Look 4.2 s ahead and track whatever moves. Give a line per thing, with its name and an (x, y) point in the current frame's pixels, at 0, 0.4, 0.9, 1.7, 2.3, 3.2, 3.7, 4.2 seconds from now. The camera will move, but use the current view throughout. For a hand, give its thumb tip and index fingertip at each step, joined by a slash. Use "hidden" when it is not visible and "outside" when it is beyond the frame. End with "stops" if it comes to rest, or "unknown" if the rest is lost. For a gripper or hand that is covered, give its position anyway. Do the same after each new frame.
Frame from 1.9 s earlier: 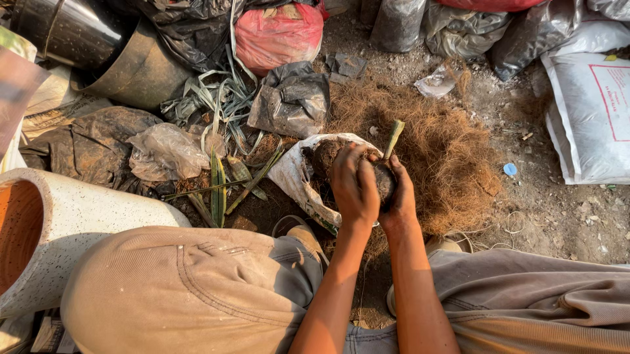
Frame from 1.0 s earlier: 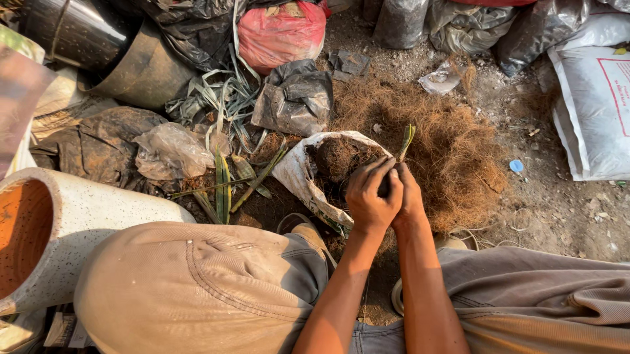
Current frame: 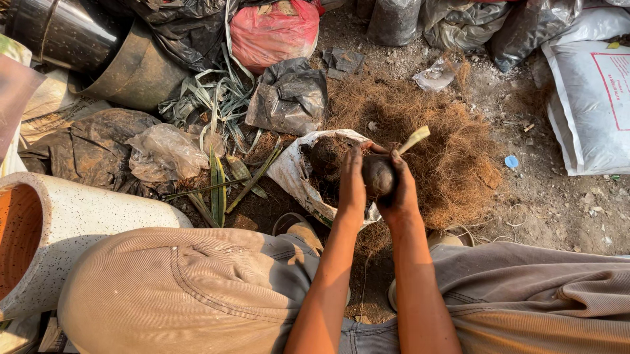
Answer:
soil ball with green plant stem: (378, 175) (356, 165) (323, 162) stops
left hand: (354, 150)/(369, 145) (359, 151)/(359, 152) (295, 163)/(291, 157) (298, 164)/(295, 158) stops
right hand: (396, 155)/(378, 151) (411, 153)/(388, 143) (352, 186)/(364, 172) (383, 165)/(378, 165) (365, 178)/(372, 182) (355, 182)/(365, 181) (356, 184)/(374, 180) (356, 180)/(365, 181)

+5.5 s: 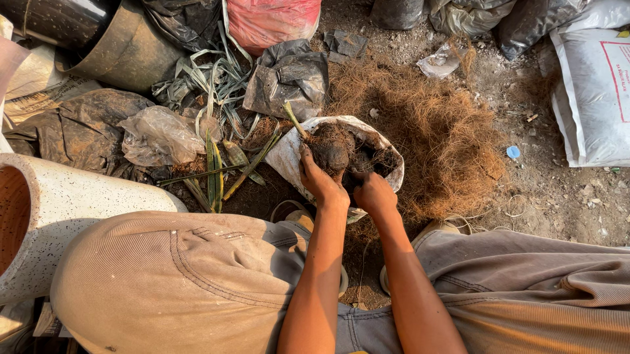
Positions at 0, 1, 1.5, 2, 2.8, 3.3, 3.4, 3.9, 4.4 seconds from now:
soil ball with green plant stem: (330, 153) (330, 153) (330, 155) (334, 157) (351, 158) (361, 163) (361, 162) (343, 159) (348, 153)
clump of dark soil: hidden (376, 161) (371, 157) (380, 150) (394, 145) (397, 146) (403, 142) (444, 139) (378, 145)
left hand: (305, 152)/(301, 149) (306, 153)/(303, 149) (306, 151)/(304, 144) (312, 154)/(310, 150) (329, 144)/(339, 136) (337, 150)/(346, 139) (337, 149)/(342, 139) (320, 146)/(321, 139) (323, 144)/(320, 137)
right hand: (362, 190)/(354, 175) (368, 163)/(373, 160) (382, 144)/(379, 136) (372, 145)/(373, 140) (403, 126)/(402, 124) (409, 132)/(407, 130) (418, 130)/(416, 125) (463, 135)/(467, 128) (369, 140)/(373, 133)

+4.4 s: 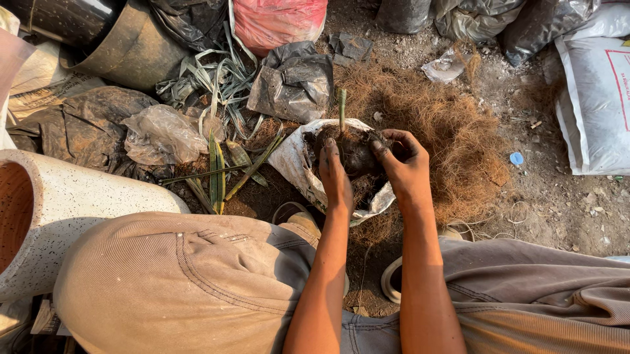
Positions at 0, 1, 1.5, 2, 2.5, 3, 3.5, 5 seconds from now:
soil ball with green plant stem: (353, 155) (353, 156) (362, 161) (362, 164) (372, 171) (373, 165) (381, 174) (386, 172)
left hand: (328, 147)/(325, 138) (332, 138)/(323, 140) (338, 140)/(350, 140) (341, 141)/(353, 153) (335, 142)/(347, 131) (360, 147)/(363, 141) (391, 157)/(389, 139) (394, 155)/(395, 144)
right hand: (375, 143)/(380, 136) (371, 148)/(365, 140) (382, 142)/(373, 141) (360, 154)/(359, 147) (397, 145)/(372, 148) (394, 140)/(372, 154) (397, 154)/(383, 145) (402, 147)/(387, 148)

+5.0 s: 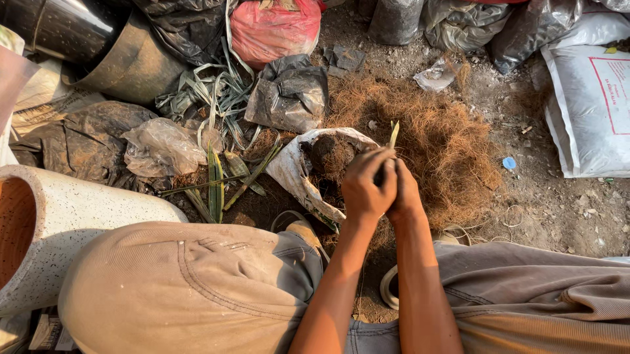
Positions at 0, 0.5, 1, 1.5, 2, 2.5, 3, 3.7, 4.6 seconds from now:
soil ball with green plant stem: (382, 179) (395, 175) (368, 176) (379, 181) (388, 180) (383, 177) (377, 178) (381, 184) (380, 177)
left hand: (389, 162)/(390, 151) (381, 157)/(378, 133) (336, 143)/(361, 143) (383, 164)/(383, 154) (404, 175)/(381, 144) (364, 151)/(373, 140) (381, 162)/(376, 146) (381, 162)/(384, 151) (353, 162)/(360, 140)
right hand: (397, 155)/(382, 155) (416, 153)/(398, 152) (390, 151)/(373, 150) (396, 155)/(383, 153) (409, 159)/(398, 156) (407, 152)/(389, 148) (391, 153)/(378, 153) (393, 161)/(378, 162) (409, 162)/(383, 158)

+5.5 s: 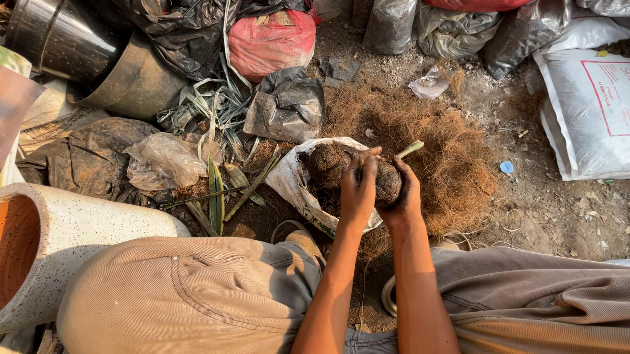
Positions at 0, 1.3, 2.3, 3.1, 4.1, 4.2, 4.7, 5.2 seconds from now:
soil ball with green plant stem: (382, 182) (373, 188) (372, 181) (374, 183) (367, 180) stops
left hand: (371, 158)/(380, 151) (371, 164)/(372, 157) (353, 155)/(362, 147) (360, 166)/(349, 142) (344, 154)/(352, 142) (352, 157)/(356, 151) (361, 156)/(358, 147) (351, 157)/(359, 146)
right hand: (401, 162)/(392, 160) (383, 164)/(372, 164) (397, 162)/(377, 163) (393, 167)/(382, 165) (400, 157)/(375, 161) (392, 155)/(370, 160) (391, 161)/(373, 163) (375, 163)/(365, 156)

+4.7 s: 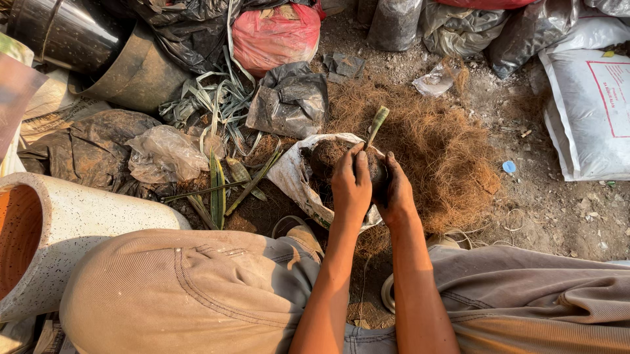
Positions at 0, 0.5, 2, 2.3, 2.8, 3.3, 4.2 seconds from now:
soil ball with green plant stem: (371, 175) (371, 178) (378, 181) (367, 179) (390, 167) (388, 168) (381, 163)
left hand: (365, 152)/(361, 143) (354, 153)/(363, 142) (375, 158)/(382, 149) (332, 150)/(362, 154) (402, 169)/(385, 142) (394, 164)/(384, 143) (360, 157)/(375, 139)
right hand: (393, 158)/(375, 160) (377, 159)/(368, 152) (393, 162)/(377, 158) (389, 156)/(366, 157) (413, 157)/(392, 152) (411, 154)/(388, 149) (404, 151)/(382, 143)

